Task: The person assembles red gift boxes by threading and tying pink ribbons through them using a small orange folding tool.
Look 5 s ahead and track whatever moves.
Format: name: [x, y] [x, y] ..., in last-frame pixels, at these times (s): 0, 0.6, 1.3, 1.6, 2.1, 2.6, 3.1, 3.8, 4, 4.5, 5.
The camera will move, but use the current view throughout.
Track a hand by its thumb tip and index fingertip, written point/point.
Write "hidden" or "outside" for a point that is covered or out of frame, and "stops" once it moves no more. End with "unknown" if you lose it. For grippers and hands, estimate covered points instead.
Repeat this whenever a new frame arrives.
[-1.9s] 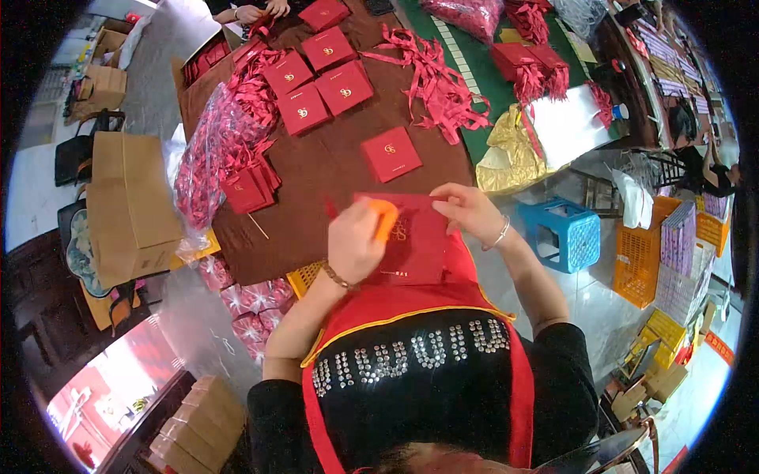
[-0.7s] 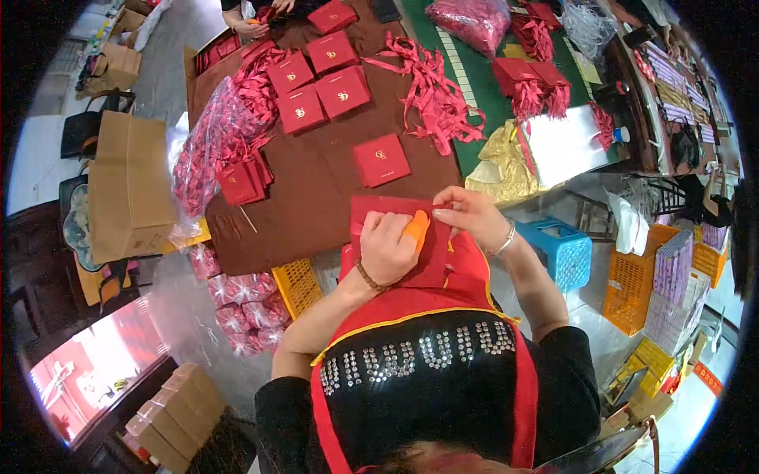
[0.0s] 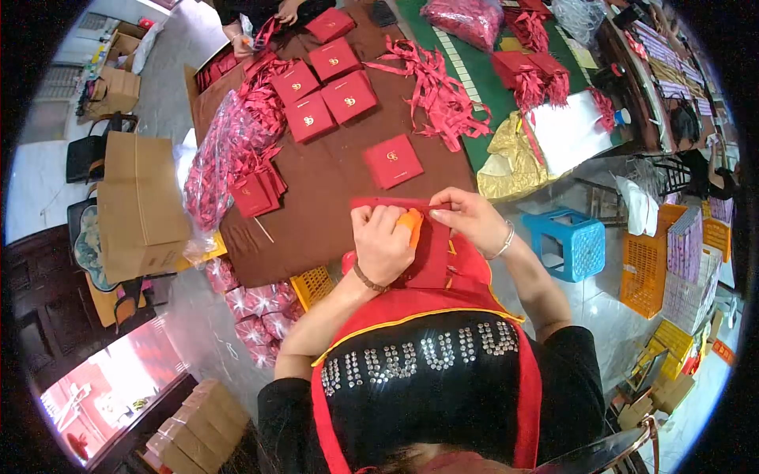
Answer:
red paper gift bag: [417, 245] [431, 246] [395, 235] [417, 227] [432, 209] [407, 213] [442, 213] [420, 223] [415, 229] [452, 232] [455, 244]
pink ribbon: hidden [433, 230] [394, 226] [419, 210] [432, 195] [392, 195] [403, 205] [383, 210] [399, 214] [448, 217] [458, 229]
left hand: [415, 223]/[412, 213] [429, 208]/[425, 210] [411, 195]/[407, 196] [430, 187]/[428, 190] [408, 108]/[411, 110] [386, 165]/[394, 150] [350, 236]/[356, 214] [313, 189]/[321, 173] [362, 194]/[368, 190] [420, 202]/[419, 192] [426, 216]/[426, 209]
right hand: [436, 216]/[430, 208] [451, 230]/[454, 212] [419, 214]/[426, 208] [436, 202]/[443, 195] [459, 192]/[465, 186] [411, 171]/[406, 164] [447, 175]/[440, 163] [425, 186]/[424, 178] [420, 192]/[419, 185] [454, 196]/[454, 184] [456, 208]/[452, 197]

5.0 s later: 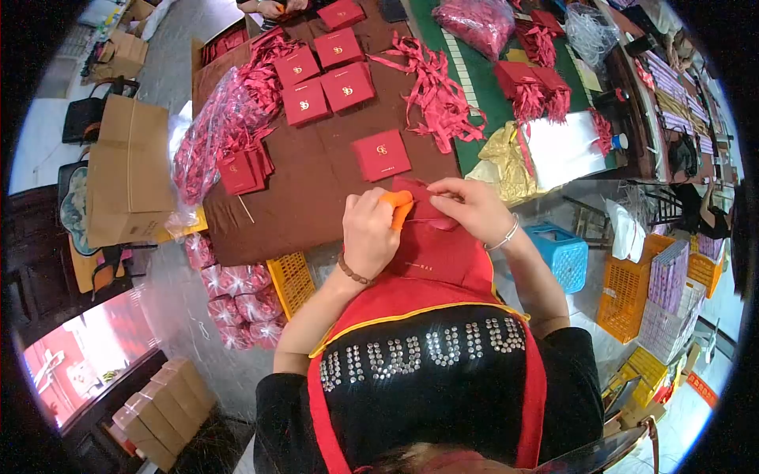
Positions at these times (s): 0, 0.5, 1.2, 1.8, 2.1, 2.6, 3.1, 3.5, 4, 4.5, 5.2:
red paper gift bag: [429, 237] [412, 242] [429, 240] [406, 241] [386, 238] [398, 230] [426, 218] [408, 216] [410, 233] [414, 239] [411, 245]
pink ribbon: [434, 223] [419, 232] [431, 235] [404, 231] [380, 225] [381, 232] [410, 210] [402, 216] [399, 229] [408, 238] [401, 237]
left hand: [403, 206]/[404, 198] [387, 209]/[386, 204] [405, 212]/[405, 208] [390, 209]/[389, 194] [369, 196]/[372, 176] [385, 195]/[410, 168] [415, 142]/[418, 121] [395, 138]/[402, 130] [419, 184]/[427, 163] [413, 139]/[432, 129] [444, 188]/[451, 161]
right hand: [435, 201]/[432, 190] [418, 210]/[414, 198] [428, 210]/[419, 198] [412, 207]/[408, 194] [388, 206]/[387, 193] [398, 211]/[395, 199] [430, 197]/[424, 186] [448, 186]/[463, 122] [433, 241]/[421, 219] [438, 248]/[423, 221] [434, 249]/[420, 225]

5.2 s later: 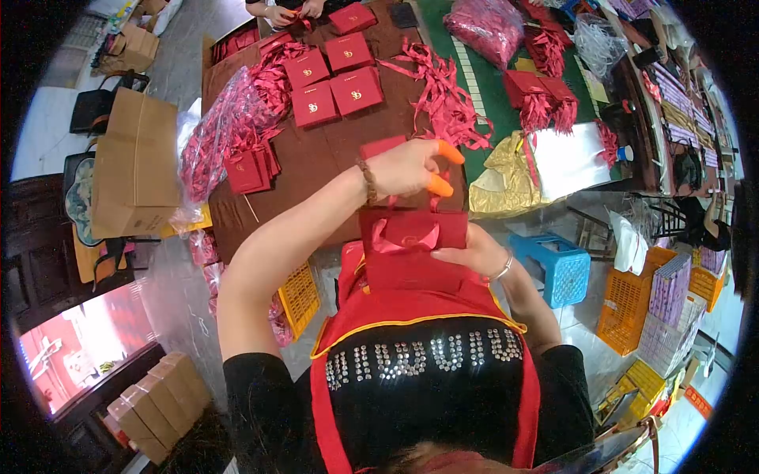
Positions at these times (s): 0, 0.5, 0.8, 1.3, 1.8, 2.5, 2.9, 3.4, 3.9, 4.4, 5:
red paper gift bag: [414, 251] [412, 251] [408, 248] [418, 217] [444, 223] [477, 274] [476, 268] [423, 225] [402, 229] [416, 237] [389, 239]
pink ribbon: [404, 243] [411, 221] [412, 227] [429, 159] [438, 170] [498, 252] [474, 229] [412, 175] [385, 178] [387, 184] [369, 189]
pink ribbon: hidden hidden hidden hidden hidden [447, 149] [443, 135] [466, 206] [422, 201] [409, 233] [327, 211]
left hand: [448, 196]/[456, 169] [432, 149]/[435, 136] [441, 126]/[443, 98] [405, 178]/[405, 168] [404, 204]/[408, 200] [461, 161]/[449, 160] [451, 151]/[448, 148] [411, 238]/[435, 213] [369, 206]/[375, 184] [458, 191]/[462, 184] [327, 182]/[334, 176]
right hand: [437, 256]/[423, 232] [435, 255]/[421, 234] [431, 254]/[415, 227] [440, 179]/[455, 152] [468, 207]/[468, 190] [492, 269]/[494, 273] [494, 257]/[489, 258] [446, 235]/[431, 203] [426, 194]/[417, 197] [432, 200]/[427, 193] [420, 216]/[409, 203]

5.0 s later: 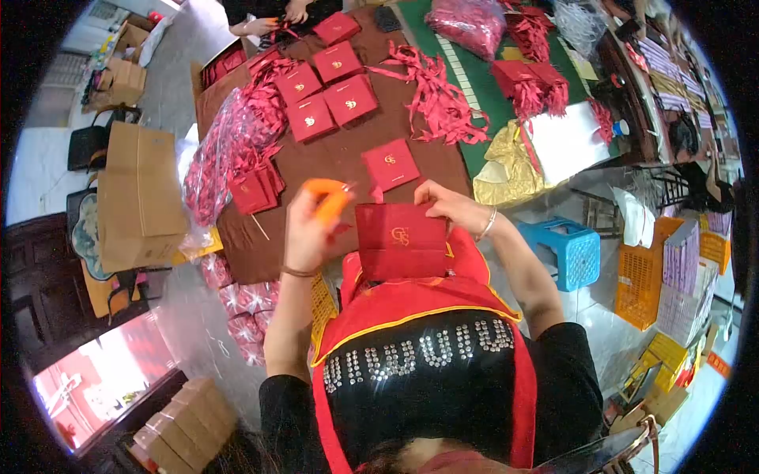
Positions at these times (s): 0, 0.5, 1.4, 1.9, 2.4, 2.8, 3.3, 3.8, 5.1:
red paper gift bag: [402, 242] [397, 239] [427, 230] [426, 229] [425, 225] [423, 223] [423, 222] [431, 224] [425, 233]
pink ribbon: [377, 196] [409, 194] [396, 184] [392, 181] [393, 177] [392, 175] [391, 176] [394, 176] [389, 182]
pink ribbon: [340, 222] [350, 264] [363, 249] [362, 224] hidden hidden hidden [365, 224] hidden
left hand: [337, 194]/[343, 187] [380, 206]/[380, 203] [419, 207]/[417, 200] [418, 204]/[415, 201] [417, 198]/[414, 195] [415, 201]/[413, 197] [416, 201]/[414, 196] [418, 203]/[417, 199] [416, 209]/[413, 203]
right hand: [430, 216]/[418, 205] [424, 216]/[411, 201] [441, 204]/[440, 196] [438, 203]/[436, 194] [441, 199]/[437, 195] [442, 196]/[436, 192] [445, 189]/[437, 192] [444, 200]/[439, 198] [439, 211]/[437, 203]

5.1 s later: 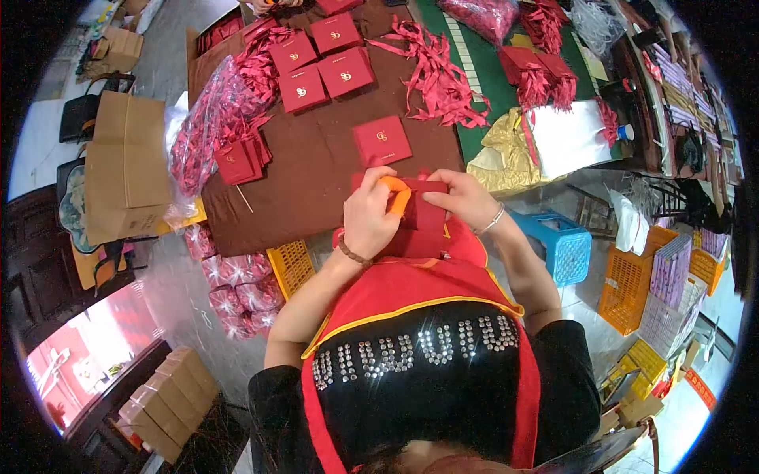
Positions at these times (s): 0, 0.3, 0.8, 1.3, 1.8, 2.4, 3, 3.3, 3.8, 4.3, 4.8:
red paper gift bag: [409, 220] [417, 221] [418, 224] [413, 225] [416, 223] [422, 218] [430, 218] [426, 221] [407, 231] [401, 232] [409, 233]
pink ribbon: [374, 162] [376, 163] [380, 169] [379, 170] [378, 166] [380, 158] [392, 157] [393, 158] hidden hidden hidden
pink ribbon: hidden [343, 218] [348, 214] hidden hidden [347, 206] [352, 198] [375, 205] [413, 218] stops
left hand: [401, 194]/[398, 187] [405, 199]/[405, 190] [406, 204]/[407, 199] [401, 201]/[397, 196] [408, 204]/[405, 198] [412, 193]/[407, 190] [424, 194]/[419, 189] [423, 197]/[421, 190] [415, 184]/[412, 163] [419, 198]/[434, 165] [430, 156]/[423, 126]
right hand: [426, 198]/[425, 189] [428, 198]/[426, 187] [429, 206]/[427, 193] [430, 200]/[423, 199] [434, 193]/[422, 189] [433, 193]/[423, 179] [436, 197]/[438, 182] [437, 199]/[437, 178] [435, 211]/[432, 191] [429, 214]/[431, 197] [437, 219]/[439, 205]

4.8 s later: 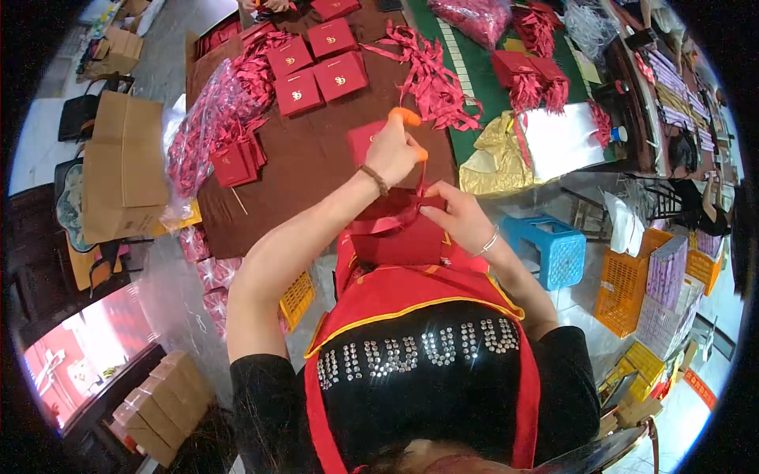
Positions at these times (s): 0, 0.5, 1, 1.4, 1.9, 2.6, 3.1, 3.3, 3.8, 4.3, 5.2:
red paper gift bag: [398, 229] [394, 220] [397, 213] [399, 211] [399, 213] [406, 215] [405, 214] [404, 211] [406, 210] [398, 214] [397, 225]
pink ribbon: [401, 218] [391, 208] [387, 202] [359, 208] [359, 207] [394, 195] [399, 202] [400, 201] [405, 195] [395, 202] [371, 217]
left hand: [419, 154]/[412, 124] [372, 169]/[380, 172] [353, 196]/[355, 175] [309, 235]/[309, 221] [291, 193]/[299, 183] [370, 194]/[372, 181] [370, 189]/[368, 184] [371, 186]/[368, 183] [381, 186]/[380, 178] [371, 182]/[365, 169] [378, 186]/[381, 182]
right hand: [426, 215]/[428, 200] [419, 190]/[418, 173] [396, 170]/[392, 161] [397, 179]/[397, 169] [398, 182]/[396, 175] [398, 180]/[397, 174] [400, 181]/[398, 173] [399, 180]/[396, 171] [400, 178]/[396, 168] [397, 185]/[393, 174] [392, 201]/[393, 190]

